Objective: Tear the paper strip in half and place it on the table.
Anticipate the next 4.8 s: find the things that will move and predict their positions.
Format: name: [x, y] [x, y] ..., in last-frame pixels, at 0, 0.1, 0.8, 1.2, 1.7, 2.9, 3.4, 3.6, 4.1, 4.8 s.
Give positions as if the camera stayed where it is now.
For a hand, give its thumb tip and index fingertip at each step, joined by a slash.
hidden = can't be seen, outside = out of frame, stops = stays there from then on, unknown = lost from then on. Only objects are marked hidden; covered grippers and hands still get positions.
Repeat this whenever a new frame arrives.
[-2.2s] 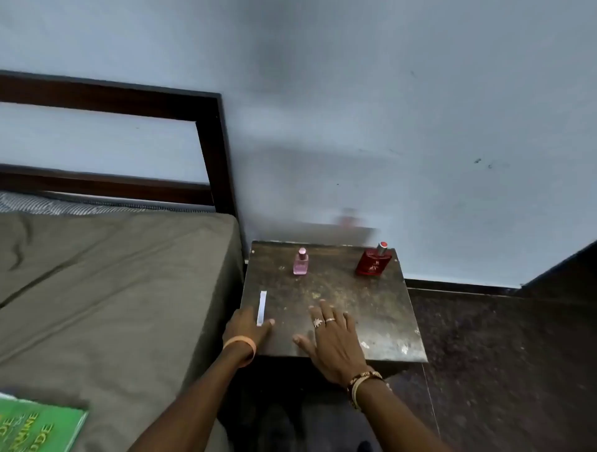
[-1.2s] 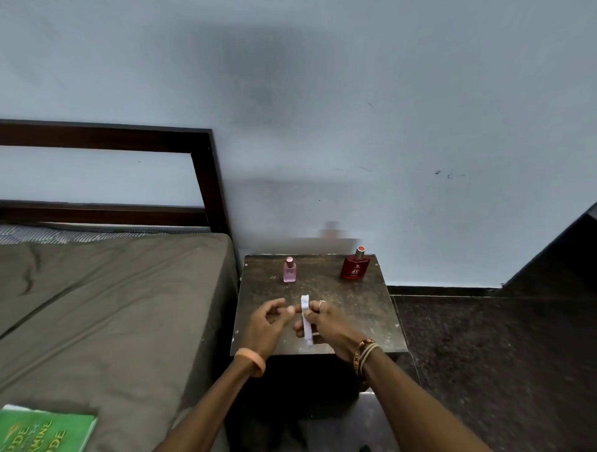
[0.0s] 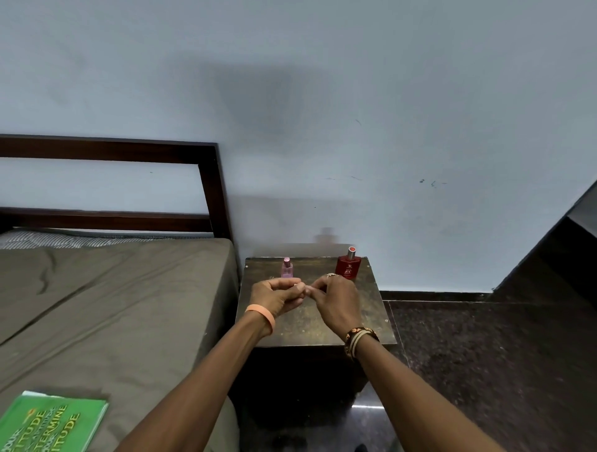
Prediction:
white paper strip: [303, 288] [304, 288] [302, 289] [297, 289] hidden [267, 322] stops
white paper strip: hidden hidden hidden hidden hidden [282, 289] [303, 295] [322, 300] [333, 295] [324, 296]
left hand: [304, 289]/[300, 284] [304, 292]/[301, 286] [298, 286]/[297, 281] [295, 290]/[297, 283] [286, 308]/[285, 300] [259, 307]/[260, 305] [308, 288]/[308, 294] [320, 298]/[320, 295] [330, 301]/[330, 299] [323, 301]/[319, 297]
right hand: [305, 285]/[310, 291] [306, 286]/[308, 291] [309, 286]/[309, 289] [296, 288]/[299, 294] [287, 305]/[291, 310] [287, 301]/[287, 293] [300, 301]/[310, 287] [317, 304]/[327, 293] [328, 318]/[337, 310] [320, 307]/[332, 318]

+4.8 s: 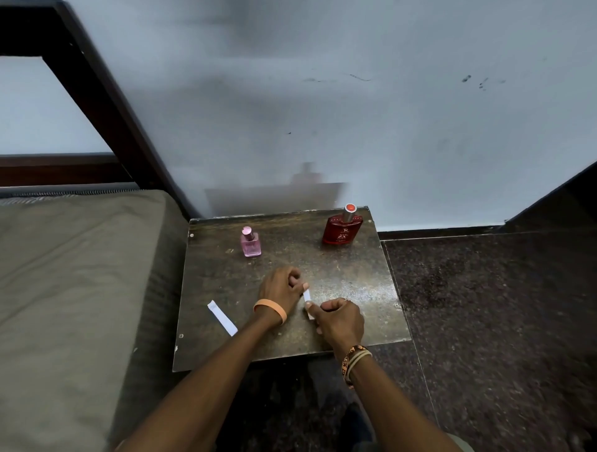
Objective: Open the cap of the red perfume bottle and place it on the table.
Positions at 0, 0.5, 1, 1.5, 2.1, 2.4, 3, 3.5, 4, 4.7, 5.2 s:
red perfume bottle: [341, 229] [340, 230] [347, 254] [369, 306] [369, 302] stops
silver perfume cap with red top: [350, 211] [349, 210] [360, 240] [378, 297] [376, 293] [378, 296] [377, 294] [378, 296] [376, 296] [376, 296] [373, 290]
left hand: [307, 285]/[301, 279] [302, 269]/[301, 257] [331, 262]/[328, 245] [367, 305]/[379, 279] [380, 294]/[383, 288] [372, 301]/[387, 276] [372, 290]/[382, 272] [375, 300]/[388, 283] [372, 300]/[388, 286] [375, 303]/[387, 290] [371, 297]/[376, 281]
right hand: [303, 301]/[320, 312] [331, 236]/[366, 198] [346, 260]/[357, 254] [364, 311]/[368, 313] [368, 308]/[366, 308] [366, 313]/[362, 306] [361, 313]/[362, 306] [371, 310]/[365, 308] [368, 311]/[364, 306] [366, 311]/[362, 305] [362, 312]/[361, 305]

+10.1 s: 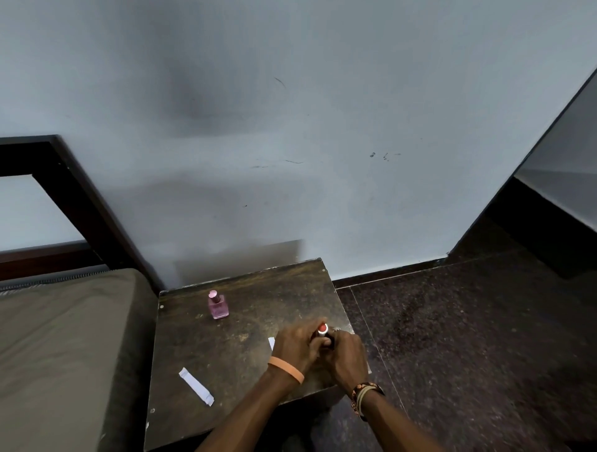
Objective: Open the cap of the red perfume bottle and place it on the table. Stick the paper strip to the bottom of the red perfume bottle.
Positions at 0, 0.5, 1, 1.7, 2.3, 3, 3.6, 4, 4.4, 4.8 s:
silver perfume cap with red top: [323, 329] [322, 331] [320, 330] [320, 328] [245, 327] [167, 351] [172, 352] stops
left hand: [325, 337]/[325, 316] [323, 337]/[327, 319] [326, 338]/[324, 322] [325, 336]/[322, 320] [254, 337]/[245, 316] [173, 354]/[172, 344] [171, 368]/[157, 343] [255, 346]/[259, 344] [272, 339]/[268, 339] [267, 344]/[268, 346]
right hand: [321, 347]/[319, 346] [323, 346]/[320, 346] [323, 345]/[320, 344] [318, 349]/[318, 341] [263, 340]/[254, 313] [175, 361]/[152, 355] [227, 341]/[224, 330] [273, 349]/[268, 345] [276, 361]/[275, 360] [278, 354]/[276, 356]

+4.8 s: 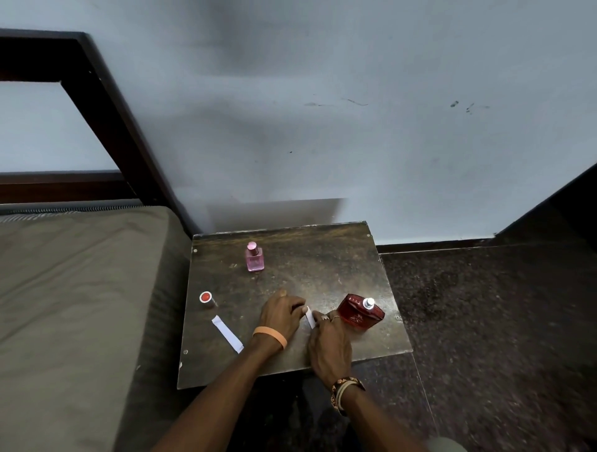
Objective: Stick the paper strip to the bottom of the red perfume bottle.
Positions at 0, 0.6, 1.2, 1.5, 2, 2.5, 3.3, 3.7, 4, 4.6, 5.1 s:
white paper strip: [310, 318] [310, 317] [308, 316] [308, 317] [309, 335] [309, 340] [319, 325] [338, 320] [357, 338] [324, 341] [354, 352]
red perfume bottle: [360, 312] [360, 312] [360, 312] [360, 312] [360, 312] [360, 312] [359, 312] [353, 302] [367, 302] [422, 359] [404, 400]
left hand: [304, 305]/[304, 307] [307, 309]/[307, 311] [302, 302]/[302, 304] [301, 306]/[302, 307] [310, 317]/[312, 314] [306, 316]/[308, 315] [316, 300]/[317, 304] [330, 296]/[327, 301] [349, 302]/[345, 305] [323, 295]/[320, 286] [349, 264]/[348, 264]
right hand: [316, 317]/[312, 319] [313, 320]/[312, 313] [311, 323]/[312, 313] [310, 323]/[308, 319] [308, 321]/[307, 331] [304, 325]/[306, 331] [352, 325]/[388, 291] [353, 309]/[363, 293] [368, 304]/[382, 287] [419, 365]/[449, 256] [369, 429]/[418, 335]

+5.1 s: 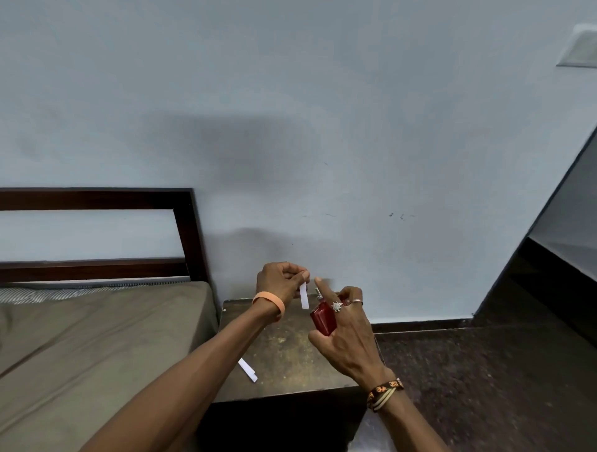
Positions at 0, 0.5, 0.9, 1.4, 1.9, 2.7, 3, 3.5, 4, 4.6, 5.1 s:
white paper strip: [304, 295] [306, 296] [303, 295] [302, 301] [310, 353] [333, 345] [330, 350] [263, 342] [221, 347] [240, 337] [327, 320]
red perfume bottle: [325, 318] [321, 315] [317, 319] [322, 323] [330, 349] [343, 334] [343, 333] [336, 339] stops
silver perfume cap with red top: [232, 337] [232, 337] [232, 337] [232, 337] [232, 337] [232, 337] [232, 337] [232, 337] [232, 337] [248, 326] [334, 307]
left hand: [307, 274]/[306, 274] [307, 277]/[305, 276] [303, 274]/[302, 272] [302, 280]/[302, 279] [314, 337]/[313, 339] [333, 335]/[332, 334] [331, 339]/[332, 336] [262, 328]/[262, 329] [219, 332]/[220, 332] [238, 323]/[237, 324] [325, 305]/[324, 306]
right hand: [312, 331]/[318, 277] [309, 329]/[312, 283] [304, 331]/[308, 283] [305, 338]/[324, 282] [320, 364]/[326, 331] [339, 345]/[336, 329] [338, 345]/[338, 327] [318, 331]/[329, 307] [235, 340]/[236, 330] [245, 332]/[244, 323] [336, 317]/[330, 299]

